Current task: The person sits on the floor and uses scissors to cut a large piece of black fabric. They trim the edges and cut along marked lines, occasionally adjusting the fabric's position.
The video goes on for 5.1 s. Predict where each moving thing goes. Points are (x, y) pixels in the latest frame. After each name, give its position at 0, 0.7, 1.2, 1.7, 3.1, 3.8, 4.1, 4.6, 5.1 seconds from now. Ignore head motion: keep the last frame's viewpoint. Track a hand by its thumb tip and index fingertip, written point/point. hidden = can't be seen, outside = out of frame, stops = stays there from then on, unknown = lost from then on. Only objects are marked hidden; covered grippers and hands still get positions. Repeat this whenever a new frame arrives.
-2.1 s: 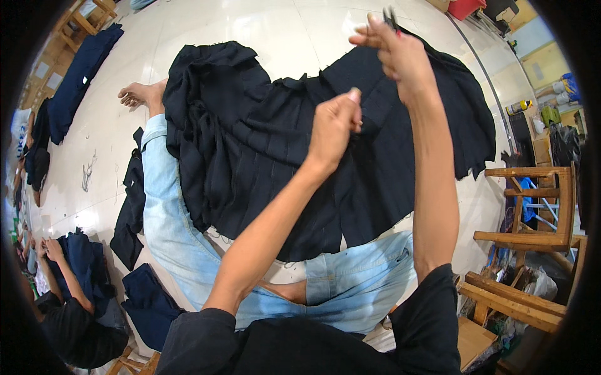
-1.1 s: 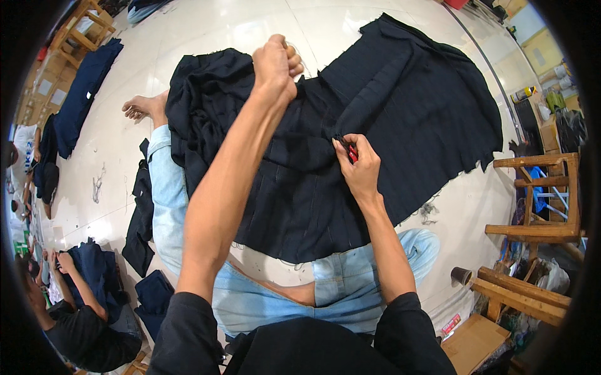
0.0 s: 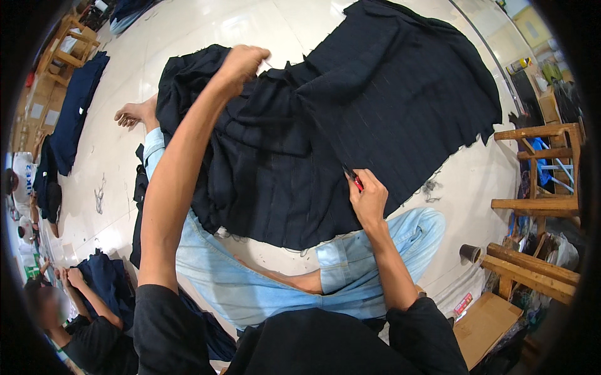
red-handled thread snips: (355, 180) (340, 155) (379, 176) (381, 166) (477, 206) (476, 165) (508, 224) (321, 107) (274, 89)
crumpled black fabric piece: (246, 150) (239, 151) (240, 153) (244, 148) (244, 148) (227, 150) stops
wide black fabric panel: (408, 98) (409, 99) (408, 94) (414, 95) (414, 95) (389, 102) (380, 96) (378, 91) (352, 80)
long dark thread: (270, 66) (218, 35) (159, 51) (131, 67) (452, 188) (452, 166) (463, 165) hidden hidden
left hand: (265, 53)/(260, 59) outside/(162, 3) (103, 28)/(98, 36) unknown
right hand: (352, 176)/(355, 172) (335, 157)/(343, 150) (370, 172)/(376, 173) (372, 164)/(380, 167) (471, 200)/(479, 204) (468, 158)/(469, 160) (506, 223)/(505, 228) (324, 84)/(307, 107) (269, 78)/(268, 97)

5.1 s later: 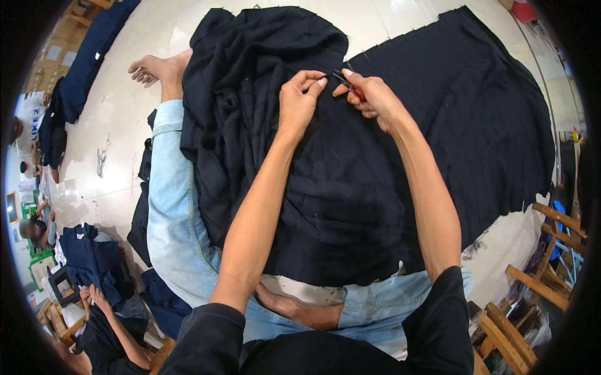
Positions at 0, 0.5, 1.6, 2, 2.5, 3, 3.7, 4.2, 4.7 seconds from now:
red-handled thread snips: (350, 86) (407, 83) (338, 75) (338, 72) (334, 73) (335, 55) (406, 30) (440, 210) (450, 193)
crumpled black fabric piece: (270, 141) (279, 135) (265, 131) (266, 132) (264, 133) (266, 133) (265, 133) (289, 152) (285, 154)
left hand: (324, 81)/(322, 77) (315, 67)/(312, 65) (315, 66)/(316, 65) (316, 67)/(317, 65) (316, 68)/(317, 67) (312, 66)/(314, 66) (307, 68)/(304, 62) (383, 161)/(395, 136) (400, 160)/(410, 150)
right hand: (349, 70)/(339, 93) (405, 76)/(398, 100) (335, 61)/(325, 80) (328, 60)/(327, 79) (325, 61)/(330, 78) (324, 56)/(328, 51) (380, 36)/(403, 24) (427, 203)/(431, 189) (444, 189)/(431, 194)

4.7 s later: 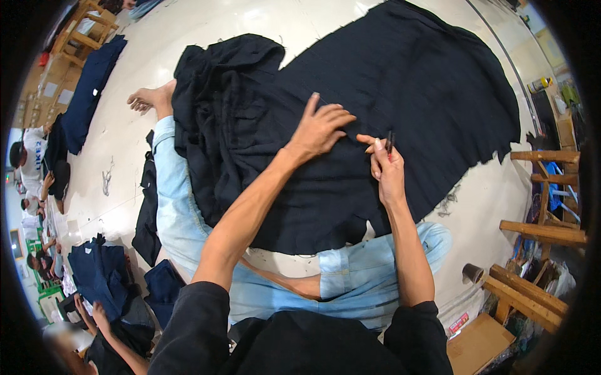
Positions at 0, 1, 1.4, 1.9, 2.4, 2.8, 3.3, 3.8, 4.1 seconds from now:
red-handled thread snips: (389, 144) (388, 143) (383, 115) (467, 197) (475, 154) (391, 120) (453, 161) (489, 215) (491, 213)
long dark thread: hidden hidden hidden hidden hidden hidden hidden (436, 174) (466, 188)
left hand: (344, 132)/(350, 122) (330, 121)/(333, 117) (333, 120)/(335, 112) (298, 91)/(302, 86) (302, 96)/(306, 88) (313, 98)/(316, 91) (300, 86)/(301, 79) (283, 78)/(281, 60) (301, 76)/(286, 73)
right hand: (380, 141)/(371, 150) (378, 139)/(386, 127) (372, 109)/(365, 120) (475, 184)/(472, 186) (470, 151)/(470, 143) (372, 114)/(375, 124) (450, 156)/(449, 160) (498, 203)/(493, 207) (497, 204)/(493, 208)

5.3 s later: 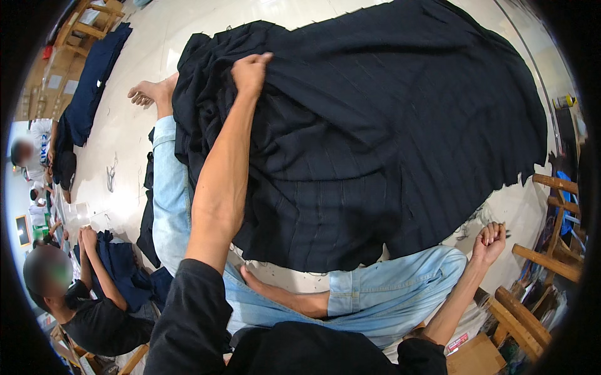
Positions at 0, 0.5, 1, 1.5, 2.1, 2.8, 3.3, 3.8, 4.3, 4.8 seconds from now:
red-handled thread snips: (501, 235) (487, 216) (357, 82) (330, 73) (460, 155) (498, 210) (494, 208) (493, 208) (493, 212) (488, 207)
crumpled black fabric piece: (258, 145) (253, 145) (244, 147) (235, 145) (256, 145) (254, 146) (254, 147) (253, 147) (253, 149) (248, 149)
left hand: (268, 54)/(263, 57) (295, 74)/(291, 65) (304, 80)/(307, 83) (296, 68)/(304, 82) (284, 49)/(286, 60) (265, 59)/(268, 69) (259, 61)/(265, 67) (257, 60)/(256, 67) (257, 64)/(258, 68) (254, 61)/(260, 70)
right hand: (505, 224)/(500, 234) (484, 202)/(482, 212) (333, 84)/(342, 64) (309, 78)/(317, 84) (450, 155)/(461, 165) (500, 192)/(496, 210) (495, 190)/(491, 208) (493, 190)/(489, 207) stops

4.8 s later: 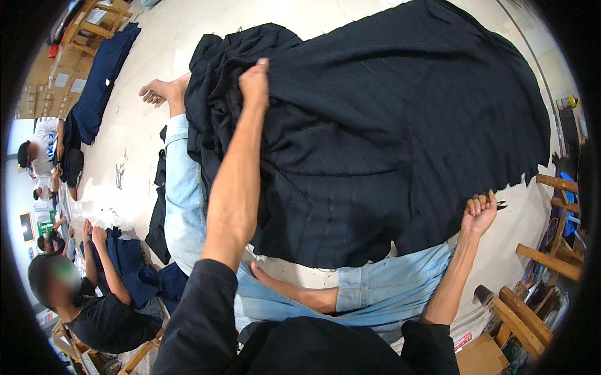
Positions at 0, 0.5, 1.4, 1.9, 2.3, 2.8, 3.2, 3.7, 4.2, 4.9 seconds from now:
red-handled thread snips: (493, 206) (495, 206) (497, 207) (512, 233) (522, 230) (535, 226) (564, 241) hidden (485, 220) (512, 229)
crumpled black fabric piece: (263, 145) (268, 140) (269, 139) (258, 143) (264, 149) (276, 152) (318, 180) (327, 182) (312, 159) (314, 161)
wide black fabric panel: (446, 112) (449, 113) (444, 115) (440, 110) (442, 107) (460, 108) stops
long dark thread: hidden hidden hidden (493, 209) (505, 204) (519, 196) (532, 211) (548, 240) (475, 215) (496, 222)
left hand: (269, 60)/(275, 69) (274, 56)/(276, 64) (273, 55)/(272, 70) (256, 55)/(260, 66) (266, 85)/(265, 89) (253, 94)/(249, 82) (367, 177)/(379, 150) (438, 214)/(454, 190) (393, 209)/(401, 180) (476, 218)/(496, 187)
right hand: (495, 191)/(491, 207) (492, 193)/(489, 203) (493, 192)/(490, 205) (518, 221)/(515, 231) unknown

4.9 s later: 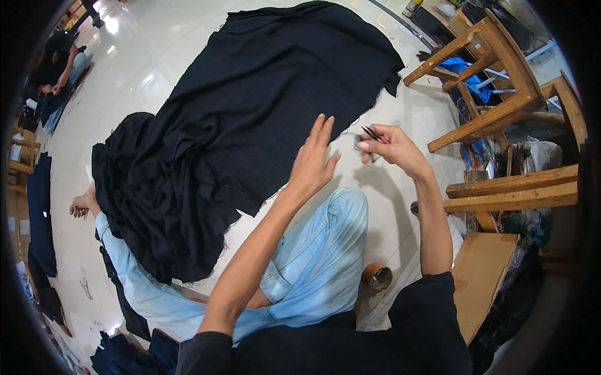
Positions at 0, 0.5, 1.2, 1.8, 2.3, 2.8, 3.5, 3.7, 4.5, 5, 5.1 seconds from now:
red-handled thread snips: (376, 137) (442, 132) (453, 114) (504, 139) (330, 139) (317, 124) (268, 138) (261, 144) (249, 159) (246, 156) (261, 140)
crumpled black fabric piece: (164, 197) (169, 189) (167, 192) (167, 192) (167, 192) (154, 209) stops
wide black fabric panel: (291, 84) (291, 84) (291, 84) (291, 84) (291, 84) (283, 81) (297, 87) (292, 90) (295, 99) stops
long dark thread: (362, 145) (401, 150) (436, 122) (425, 139) (419, 145) stops
left hand: (329, 156)/(324, 120) (247, 177)/(234, 156) (397, 141)/(394, 116) (400, 148)/(396, 142) (271, 171)/(258, 135) (186, 243)/(180, 219) (209, 190)/(196, 172) (200, 192)/(188, 175) (237, 174)/(231, 175) (150, 161)/(157, 177) (175, 167)/(181, 186)
right hand: (364, 140)/(366, 139) (438, 133)/(439, 134) (444, 118)/(443, 118) (495, 126)/(493, 130) (312, 133)/(309, 140) (321, 131)/(315, 120) (273, 144)/(258, 131) (267, 145)/(254, 131) (246, 162)/(247, 155) (243, 153)/(244, 149) (254, 137)/(255, 137)

